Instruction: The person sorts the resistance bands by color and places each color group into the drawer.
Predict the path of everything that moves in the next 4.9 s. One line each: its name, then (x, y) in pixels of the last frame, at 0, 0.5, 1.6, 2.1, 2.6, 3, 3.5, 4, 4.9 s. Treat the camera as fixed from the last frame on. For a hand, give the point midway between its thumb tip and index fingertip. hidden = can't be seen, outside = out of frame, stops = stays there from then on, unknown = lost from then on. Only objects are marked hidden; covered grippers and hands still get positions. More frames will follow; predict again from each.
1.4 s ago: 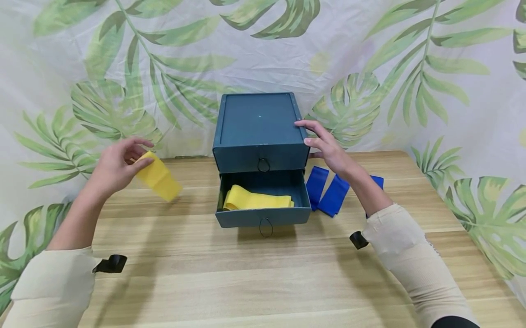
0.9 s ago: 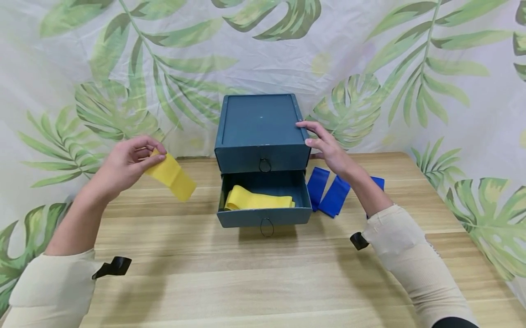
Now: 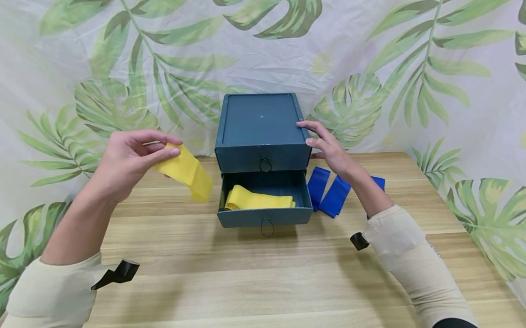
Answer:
yellow resistance band: (187, 170) (211, 171) (284, 164) (296, 178) (281, 190) (270, 195) (266, 195) (264, 196) (263, 187)
left hand: (173, 151) (194, 153) (280, 145) (293, 163) (271, 179) (256, 187) (242, 189) (239, 190) (257, 234)

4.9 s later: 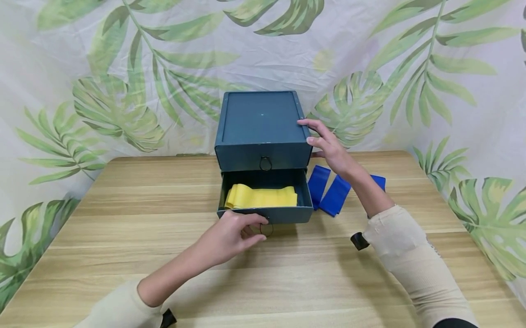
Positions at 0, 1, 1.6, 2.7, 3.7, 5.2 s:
teal drawer with ring pull: (266, 210) (265, 191) (265, 179) stops
left hand: (257, 233) (258, 207) (257, 189) (220, 128) (219, 132) (219, 133)

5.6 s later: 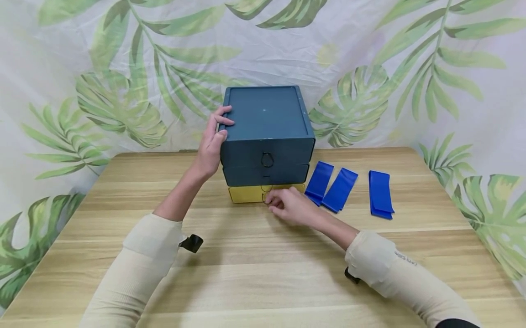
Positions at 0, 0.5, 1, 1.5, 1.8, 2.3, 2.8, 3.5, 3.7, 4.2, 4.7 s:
yellow drawer with ring pull: (265, 194) (266, 200) (267, 208) (267, 211) stops
right hand: (258, 205) (258, 218) (259, 236) (259, 240) (259, 241) (262, 241) (262, 245) (291, 227) (309, 201) (323, 167) (320, 161)

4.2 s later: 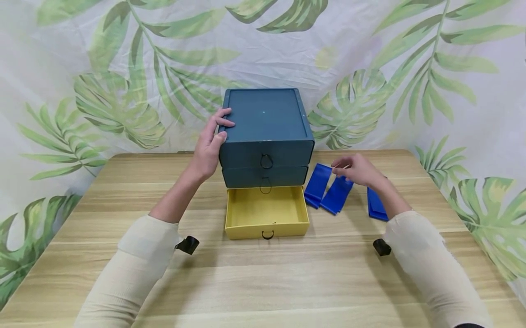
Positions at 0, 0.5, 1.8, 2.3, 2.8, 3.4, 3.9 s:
blue resistance band: (318, 184) (318, 184) (318, 184) (318, 184) (321, 178) (327, 170) (328, 173)
right hand: (321, 169) (318, 163) (317, 166) (319, 168) (321, 160) (328, 149) (326, 149)

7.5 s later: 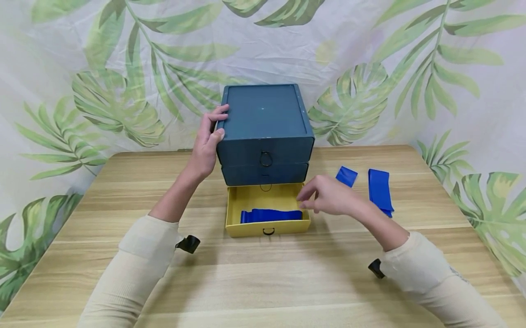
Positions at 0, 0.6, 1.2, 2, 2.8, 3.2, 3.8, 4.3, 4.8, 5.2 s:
blue resistance band: (345, 179) (345, 179) (337, 190) (338, 189) (336, 179) (334, 176) hidden hidden hidden (244, 195)
right hand: (290, 203) (326, 169) (334, 172) (332, 170) (327, 161) (328, 155) (328, 151) (312, 164) (283, 170) (251, 176)

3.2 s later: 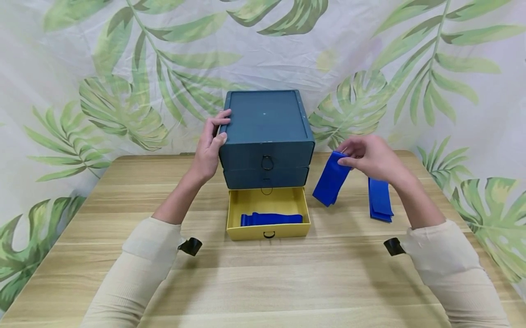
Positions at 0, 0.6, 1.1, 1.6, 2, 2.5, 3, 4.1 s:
blue resistance band: (332, 178) (328, 176) (307, 188) (274, 193) (252, 195) (235, 202) (244, 211) (259, 218)
right hand: (328, 159) (328, 156) (312, 167) (284, 173) (253, 179) (228, 187) (237, 201) (275, 216)

